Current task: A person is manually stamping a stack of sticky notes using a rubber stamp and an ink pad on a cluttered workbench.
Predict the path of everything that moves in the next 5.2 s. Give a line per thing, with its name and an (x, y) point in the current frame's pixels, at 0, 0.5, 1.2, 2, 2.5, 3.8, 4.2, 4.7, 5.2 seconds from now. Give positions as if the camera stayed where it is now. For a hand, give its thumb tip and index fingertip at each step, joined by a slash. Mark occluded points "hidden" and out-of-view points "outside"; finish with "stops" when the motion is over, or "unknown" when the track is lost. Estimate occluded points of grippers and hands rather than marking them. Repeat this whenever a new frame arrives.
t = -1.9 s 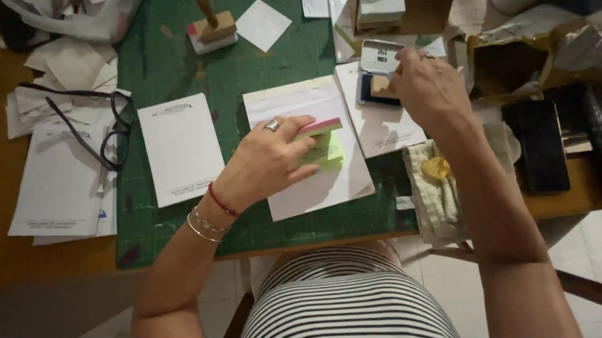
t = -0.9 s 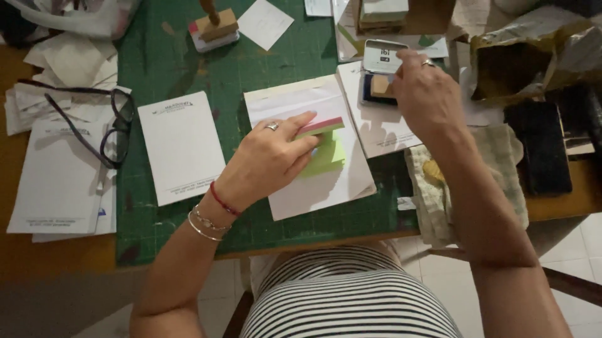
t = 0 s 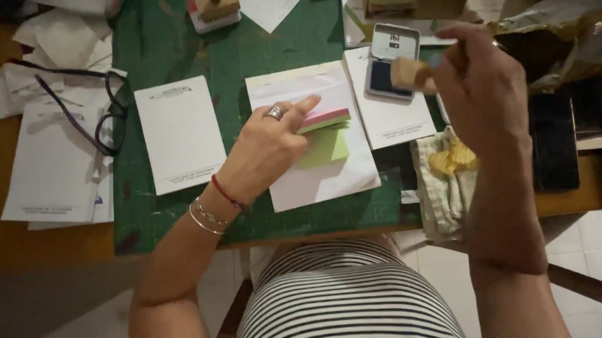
wooden rubber stamp: (410, 75) (321, 167) (313, 152) (311, 150) (416, 72) (390, 74) stops
green and pink sticky note stack: (324, 137) (319, 133) (319, 124) (320, 115) (325, 136) (327, 134) (327, 135) (325, 138) (321, 137)
left hand: (298, 132)/(291, 148) (302, 133)/(297, 138) (292, 124)/(291, 132) (307, 114)/(321, 120) (304, 126)/(311, 132) (317, 155)/(316, 129) (311, 140)/(316, 130) (296, 123)/(313, 125) (288, 134)/(285, 147)
right hand: (447, 60)/(443, 36) (329, 160)/(333, 150) (323, 155)/(323, 144) (318, 146)/(322, 135) (456, 46)/(452, 41) (406, 61)/(408, 55) (405, 60)/(408, 56) (403, 60)/(409, 56) (402, 66)/(409, 60)

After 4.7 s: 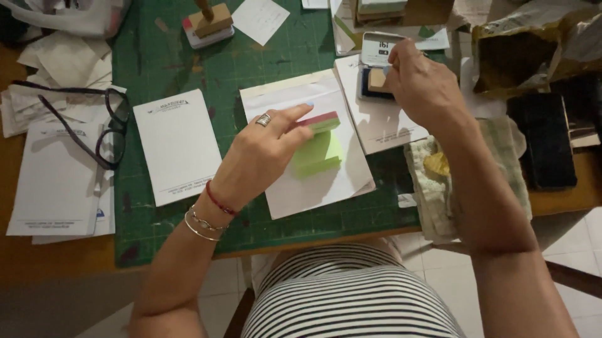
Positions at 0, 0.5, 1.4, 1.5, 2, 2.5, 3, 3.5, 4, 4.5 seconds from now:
wooden rubber stamp: (379, 80) (378, 81) (305, 161) (305, 161) (329, 169) (381, 79) (391, 79) stops
green and pink sticky note stack: (317, 145) (314, 144) (312, 130) (311, 128) (311, 139) (316, 144) stops
pale checked cloth: (451, 188) (451, 188) (451, 188) (451, 188) (451, 188) (451, 188) (451, 188) (451, 188) (463, 172) (459, 169)
small pile of ridged potato chips: (436, 164) (436, 164) (436, 164) (436, 164) (436, 164) (436, 164) (436, 164) (436, 164) (448, 137) (446, 133)
left hand: (288, 131)/(305, 132) (282, 142)/(279, 155) (292, 147)/(283, 149) (294, 144)/(288, 145) (298, 138)/(309, 133) (305, 147)/(304, 143) (311, 166)/(309, 136) (310, 163)/(312, 134) (309, 162)/(312, 134) (303, 146)/(313, 128)
right hand: (390, 67)/(396, 63) (390, 73)/(396, 66) (314, 158)/(323, 147) (313, 159)/(326, 150) (344, 168)/(341, 148) (396, 70)/(401, 59) (478, 100)/(475, 81) (473, 143)/(470, 136) (461, 120)/(453, 105) (456, 152)/(461, 131)

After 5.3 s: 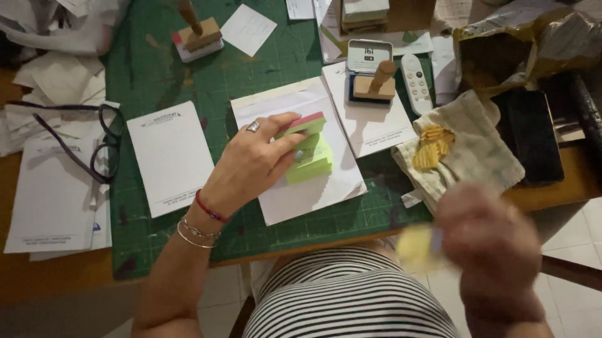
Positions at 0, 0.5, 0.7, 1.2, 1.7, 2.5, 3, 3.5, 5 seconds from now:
wooden rubber stamp: (376, 85) (376, 85) (376, 85) (376, 85) (363, 87) (363, 85) (362, 85) (360, 84) (374, 70)
left hand: (291, 149)/(303, 134) (291, 149)/(301, 135) (291, 151)/(301, 137) (290, 149)/(301, 135) (282, 147)/(294, 147) (298, 178)/(296, 146) (282, 144)/(300, 141) (290, 156)/(282, 158) (280, 140)/(284, 143)
right hand: (445, 243)/(443, 245) outside (469, 172)/(483, 160) (492, 158)/(488, 157) (371, 75)/(379, 47) (372, 70)/(383, 65) (371, 73)/(380, 65) (371, 76)/(378, 64) (388, 61)/(397, 51)

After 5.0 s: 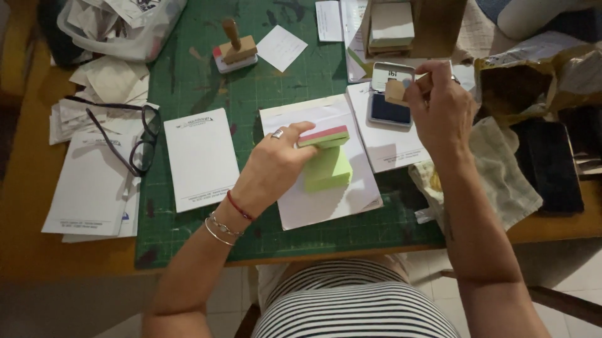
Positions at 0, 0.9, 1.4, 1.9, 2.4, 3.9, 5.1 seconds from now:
wooden rubber stamp: (399, 91) (399, 92) (399, 93) (408, 118) (319, 181) (398, 100) (388, 103)
left hand: (305, 149)/(309, 152) (313, 167)/(315, 160) (312, 169)/(313, 162) (309, 154)/(318, 148) (308, 157)/(305, 160) (309, 161)/(325, 150) (315, 166)/(322, 155)
right hand: (412, 84)/(422, 75) (417, 85)/(422, 73) (418, 87)/(421, 73) (437, 101)/(442, 97) (323, 175)/(329, 168) (416, 87)/(435, 79) (398, 91)/(411, 85)

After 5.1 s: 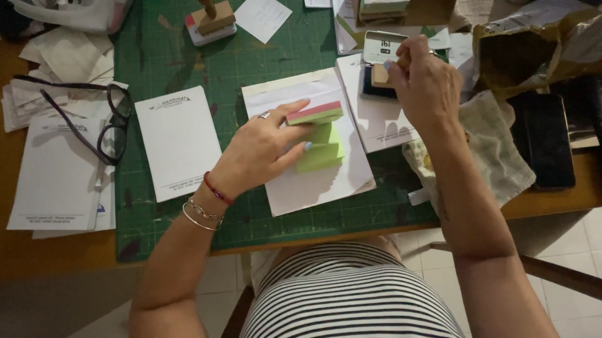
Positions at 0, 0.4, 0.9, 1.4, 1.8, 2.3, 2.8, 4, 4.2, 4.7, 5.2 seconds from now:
wooden rubber stamp: (383, 75) (381, 77) (380, 78) (364, 135) (313, 156) (312, 159) (362, 144) (381, 80) (382, 77) (388, 122) (314, 159)
green and pink sticky note stack: (318, 137) (319, 137) (320, 142) (319, 134) (312, 124) (310, 123) (317, 132) (320, 135) (319, 134) (318, 133) (312, 124)
left hand: (304, 146)/(311, 134) (295, 130)/(310, 124) (300, 130)/(293, 144) (299, 138)/(301, 128) (299, 134)/(294, 137) (303, 132)/(297, 136) (310, 130)/(305, 131) (305, 144)/(308, 133) (294, 126)/(315, 114) (303, 141)/(308, 133) (297, 139)/(305, 138)
right hand: (393, 62)/(408, 54) (389, 68)/(403, 58) (389, 69)/(404, 59) (374, 114)/(380, 105) (318, 151)/(321, 141) (314, 155)/(325, 141) (360, 132)/(365, 123) (390, 67)/(404, 59) (390, 66)/(404, 58) (400, 99)/(404, 88) (316, 150)/(321, 141)

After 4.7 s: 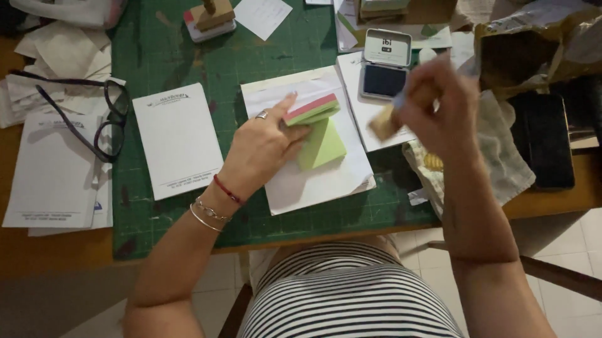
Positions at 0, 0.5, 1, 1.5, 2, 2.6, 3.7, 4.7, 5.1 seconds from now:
wooden rubber stamp: (388, 122) (314, 159) (310, 157) (380, 110) (379, 80) (385, 71) (346, 151) (311, 161) (311, 160)
green and pink sticky note stack: (318, 132) (312, 124) (309, 120) (318, 137) (320, 140) (319, 137) (316, 132) (312, 120) (313, 118)
left hand: (302, 141)/(307, 133) (296, 138)/(304, 138) (298, 140)/(304, 136) (302, 129)/(306, 130) (298, 131)/(311, 136) (315, 168)/(309, 135) (304, 147)/(307, 129) (304, 142)/(299, 139) (307, 129)/(302, 135)
right hand: (400, 99)/(405, 88) (316, 150)/(321, 141) (312, 153)/(324, 141) (392, 92)/(400, 91) (388, 65)/(401, 58) (399, 61)/(412, 55) (360, 134)/(366, 132) (315, 152)/(325, 146) (317, 156)/(323, 147)

